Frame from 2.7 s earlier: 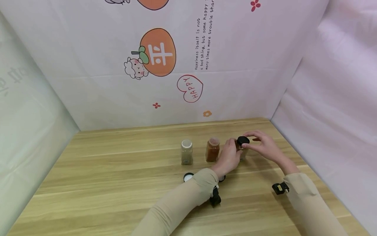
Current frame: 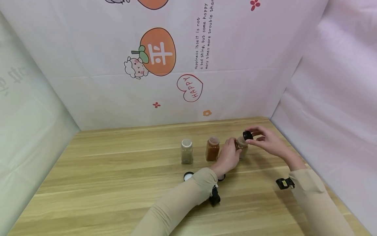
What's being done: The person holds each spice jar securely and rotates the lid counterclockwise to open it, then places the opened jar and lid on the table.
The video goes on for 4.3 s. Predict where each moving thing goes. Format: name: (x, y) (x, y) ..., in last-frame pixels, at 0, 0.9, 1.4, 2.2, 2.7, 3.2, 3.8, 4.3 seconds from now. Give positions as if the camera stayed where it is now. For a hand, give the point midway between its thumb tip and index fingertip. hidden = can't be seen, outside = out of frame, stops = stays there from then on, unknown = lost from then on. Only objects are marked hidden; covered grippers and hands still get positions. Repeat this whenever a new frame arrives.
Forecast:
black jar lid with white liner: (248, 136) (254, 138) (255, 143) (255, 152) (254, 156) (253, 159) (251, 163) (249, 167)
right hand: (250, 135) (257, 138) (258, 142) (259, 151) (258, 155) (257, 158) (254, 162) (252, 166)

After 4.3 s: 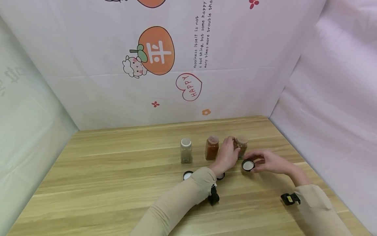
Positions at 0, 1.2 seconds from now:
black jar lid with white liner: (248, 165) (243, 172)
right hand: (251, 164) (246, 171)

